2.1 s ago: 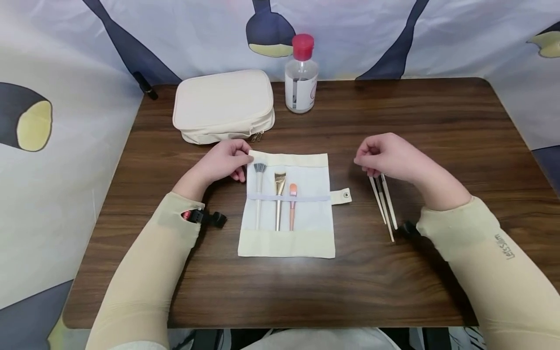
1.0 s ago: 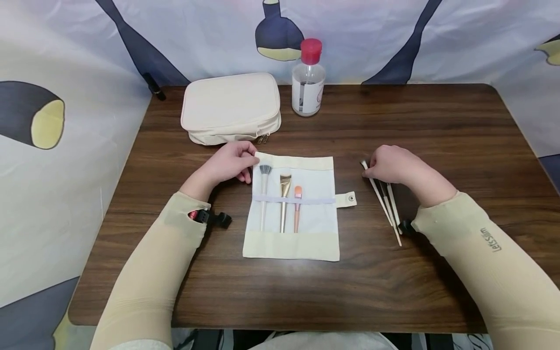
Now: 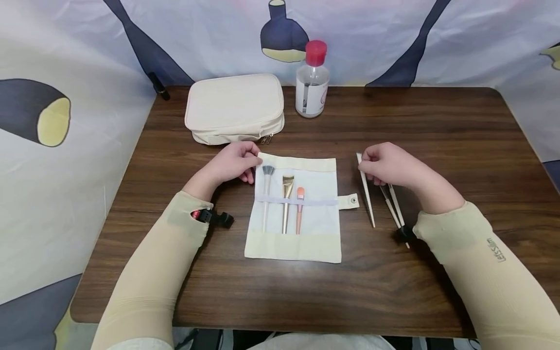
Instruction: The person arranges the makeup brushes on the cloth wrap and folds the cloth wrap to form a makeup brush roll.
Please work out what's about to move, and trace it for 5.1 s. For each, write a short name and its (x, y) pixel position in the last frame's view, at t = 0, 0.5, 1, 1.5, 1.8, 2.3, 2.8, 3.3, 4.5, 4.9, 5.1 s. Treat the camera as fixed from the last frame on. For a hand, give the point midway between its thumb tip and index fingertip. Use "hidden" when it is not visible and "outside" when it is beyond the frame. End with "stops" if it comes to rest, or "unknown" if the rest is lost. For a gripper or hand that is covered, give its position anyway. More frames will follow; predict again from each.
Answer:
slim white makeup brush: (366, 190) (357, 183) (347, 178) (329, 171) (322, 166) (322, 165) (319, 170) (314, 179) (312, 196) (312, 202) (312, 204)
right hand: (358, 168) (350, 162) (337, 156) (323, 152) (319, 149) (320, 145) (314, 154) (309, 157) (307, 180) (310, 184) (313, 184)

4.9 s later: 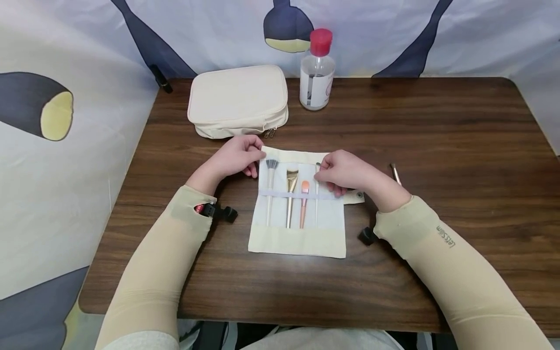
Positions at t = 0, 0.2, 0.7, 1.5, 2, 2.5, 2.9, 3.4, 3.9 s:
cream makeup brush with brown bristles: (396, 174) (396, 174) (396, 174) (404, 198) (406, 198) (408, 196) (400, 186) (371, 176) (339, 163)
right hand: (315, 178) (317, 178) (345, 157) (391, 174) (390, 179) (392, 175) (383, 165) (355, 153) (330, 142)

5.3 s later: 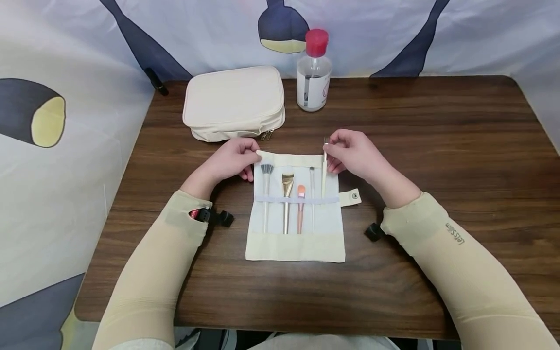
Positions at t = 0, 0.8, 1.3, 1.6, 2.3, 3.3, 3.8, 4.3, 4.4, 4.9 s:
cream makeup brush with brown bristles: (324, 173) (323, 187) (323, 193) (323, 196) (323, 200) stops
thin beige makeup brush: (402, 212) (402, 212) (402, 212) (402, 212) (402, 212) (402, 212) (412, 224) (403, 218) (400, 219) (398, 222)
right hand: (319, 149) (316, 165) (317, 173) (318, 177) (319, 180) (371, 160) (386, 191) (381, 194) (380, 196) (379, 199)

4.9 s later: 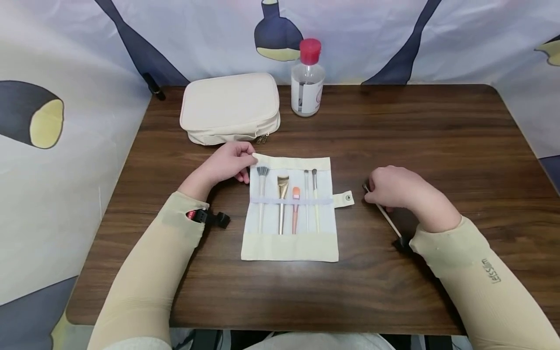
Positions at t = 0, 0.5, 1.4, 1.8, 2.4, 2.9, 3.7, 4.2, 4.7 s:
thin beige makeup brush: (385, 214) (373, 207) (330, 177) (331, 173) (331, 181) (331, 184) (331, 186) (329, 196) (330, 202)
right hand: (370, 199) (356, 186) (325, 156) (328, 150) (325, 160) (322, 161) (321, 164) (320, 171) (319, 175)

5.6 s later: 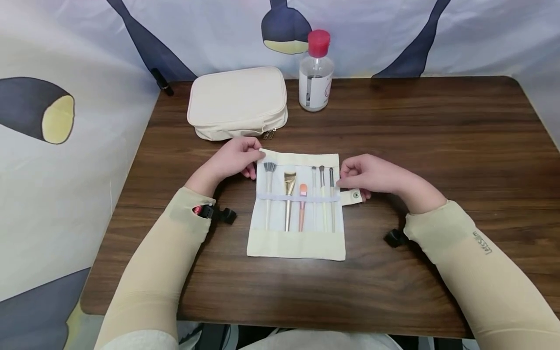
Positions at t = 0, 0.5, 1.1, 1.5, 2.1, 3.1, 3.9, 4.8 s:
cream cloth brush wrap: (297, 205) (297, 205) (306, 208) (314, 208) (328, 204) (338, 202) stops
left hand: (255, 157) (255, 156) (258, 158) (255, 167) (254, 194) (267, 219) (273, 223) (273, 225)
right hand: (336, 187) (346, 202) (352, 200) (352, 186) (345, 166) (339, 158) (359, 187) (375, 228)

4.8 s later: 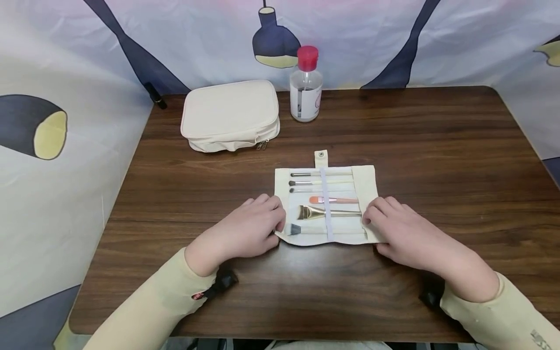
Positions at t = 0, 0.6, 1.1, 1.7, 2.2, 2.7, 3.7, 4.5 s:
cream cloth brush wrap: (327, 206) (327, 197) (327, 194) stops
left hand: (267, 234) (268, 210) (269, 200) (269, 197) (307, 222) (310, 220) (299, 205) (291, 190)
right hand: (367, 234) (372, 214) (372, 200) (364, 197) (362, 193) (342, 205) (340, 202) (341, 196)

